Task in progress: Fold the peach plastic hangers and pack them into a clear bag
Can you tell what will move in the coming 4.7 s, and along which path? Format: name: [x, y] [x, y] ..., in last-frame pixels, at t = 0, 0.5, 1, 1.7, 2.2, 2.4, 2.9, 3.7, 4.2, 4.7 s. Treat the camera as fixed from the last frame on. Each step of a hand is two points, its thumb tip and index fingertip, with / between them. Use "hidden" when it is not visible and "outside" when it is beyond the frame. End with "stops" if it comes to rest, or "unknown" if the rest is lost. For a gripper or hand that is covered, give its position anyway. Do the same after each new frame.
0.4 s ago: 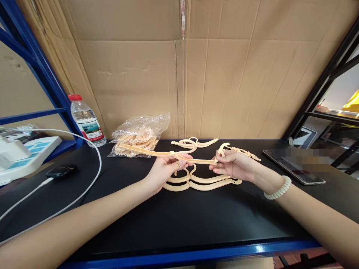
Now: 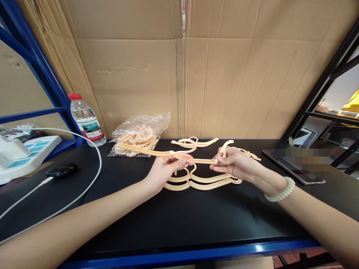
peach plastic hanger: [173, 155] [171, 152] [173, 155] [173, 156] [173, 156] [173, 155] [171, 154] [190, 161] [191, 169] [191, 171]
peach hanger end piece: [224, 147] [225, 143] [219, 149] [221, 146] [223, 147] [225, 146] [223, 142] [240, 151] [243, 164] [241, 166]
left hand: [189, 160]/[191, 157] [188, 157]/[189, 155] [190, 160]/[191, 158] [191, 162]/[191, 160] [191, 161]/[191, 160] [190, 160]/[190, 158] [183, 160]/[187, 159] [170, 152]/[169, 151] [167, 168]/[161, 166] [167, 173]/[163, 172]
right hand: [216, 161]/[224, 159] [217, 149]/[219, 152] [216, 159]/[221, 158] [211, 160]/[221, 160] [210, 162]/[220, 159] [211, 161]/[220, 158] [216, 152]/[214, 156] [247, 149]/[245, 149] [249, 165]/[244, 164] [245, 168]/[242, 168]

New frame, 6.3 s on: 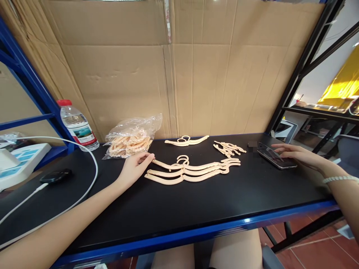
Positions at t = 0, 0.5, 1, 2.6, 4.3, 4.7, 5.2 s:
left hand: [156, 155]/[155, 160] [155, 155]/[155, 160] [155, 155]/[155, 160] [160, 157]/[160, 158] [182, 144]/[183, 140] [177, 139]/[178, 139] [171, 146]/[172, 139]
right hand: [279, 155]/[269, 148] [281, 155]/[272, 146] [275, 147]/[266, 144] [224, 147]/[224, 149] unknown

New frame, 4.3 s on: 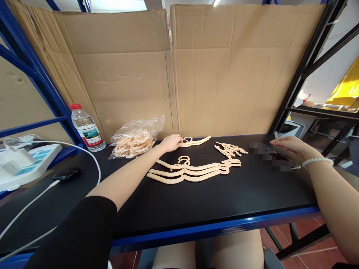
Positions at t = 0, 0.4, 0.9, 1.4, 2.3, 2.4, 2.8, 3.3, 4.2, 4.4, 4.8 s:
peach plastic hanger: [188, 143] [188, 140] [188, 147] [182, 147] [175, 153] [176, 154] [175, 154] [175, 152] [170, 150] [168, 151] [169, 153]
peach hanger end piece: hidden hidden hidden hidden hidden hidden [226, 148] [216, 137] [213, 141] [210, 144] [210, 145]
left hand: [184, 145]/[185, 141] [179, 140]/[180, 141] [172, 147]/[174, 140] [172, 145]/[167, 135] [183, 154]/[184, 153] [183, 154]/[184, 153] [181, 154]/[183, 152] [179, 153]/[182, 153] [175, 153]/[175, 150] [177, 154]/[176, 152] [180, 157]/[180, 153]

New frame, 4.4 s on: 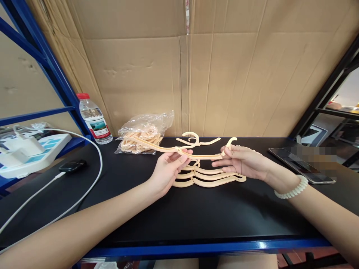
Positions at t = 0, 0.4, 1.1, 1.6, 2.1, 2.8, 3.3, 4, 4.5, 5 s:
peach plastic hanger: [179, 150] [180, 153] [180, 155] [180, 154] [179, 152] [177, 149] [199, 153] [192, 163] stops
peach hanger end piece: [228, 146] [227, 147] [225, 146] [228, 144] [231, 144] [231, 139] [250, 138] [246, 161] [245, 163] [245, 164]
left hand: [188, 155]/[188, 152] [193, 158]/[192, 153] [194, 161]/[192, 156] [193, 160]/[192, 157] [191, 156]/[189, 155] [186, 153]/[184, 152] [172, 141]/[173, 144] [166, 156]/[163, 158] [167, 157]/[164, 160] [165, 153]/[165, 156]
right hand: [222, 150]/[225, 155] [221, 154]/[229, 157] [219, 155]/[227, 157] [216, 155]/[228, 156] [216, 154]/[227, 155] [233, 137]/[233, 141] [254, 136]/[257, 135] [250, 162]/[250, 163] [249, 166]/[248, 165] [233, 146]/[235, 150]

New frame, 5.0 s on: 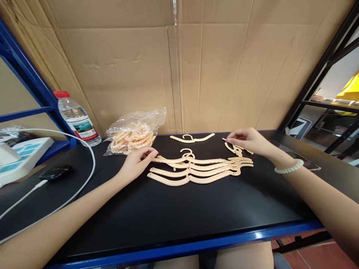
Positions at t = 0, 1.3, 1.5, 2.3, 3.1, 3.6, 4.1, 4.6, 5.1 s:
left hand: [158, 152]/[158, 156] [152, 155]/[156, 158] [150, 155]/[154, 158] [164, 164]/[173, 154] [155, 151]/[158, 151] [149, 152]/[152, 155] [168, 154]/[174, 150] [195, 142]/[195, 137] [197, 142]/[197, 137]
right hand: [226, 141]/[228, 145] [223, 140]/[224, 144] [227, 133]/[229, 138] [221, 159]/[217, 160] [233, 132]/[233, 133] [238, 130]/[238, 129] [240, 127]/[240, 126] [240, 127]/[241, 127] [235, 131]/[234, 132]

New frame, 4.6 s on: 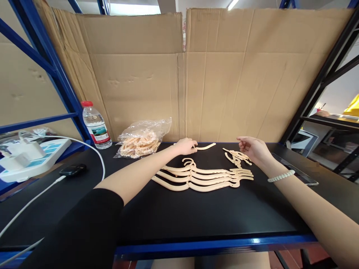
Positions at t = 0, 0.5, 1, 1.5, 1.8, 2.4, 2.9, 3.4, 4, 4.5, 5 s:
peach plastic hanger: [194, 148] [195, 149] [201, 149] [198, 141] [190, 151] [184, 151] [183, 152] [181, 152] [178, 155] stops
peach hanger end piece: hidden hidden hidden hidden hidden [232, 152] [230, 152] [231, 149] [211, 148] [213, 149] [225, 141]
left hand: [197, 150]/[197, 146] [199, 151]/[200, 146] [197, 148]/[201, 151] [195, 161]/[195, 157] [198, 156]/[199, 151] [191, 154]/[192, 153] [190, 154]/[191, 153] [190, 153]/[191, 152] [185, 157]/[187, 157] stops
right hand: [239, 139]/[240, 139] [234, 143]/[233, 143] [223, 156]/[218, 154] [223, 152]/[221, 157] [217, 158]/[213, 160] [234, 152]/[236, 155] [232, 152]/[232, 153] [230, 148]/[230, 150] [217, 155]/[217, 154] [220, 148]/[225, 153] [219, 151]/[221, 151]

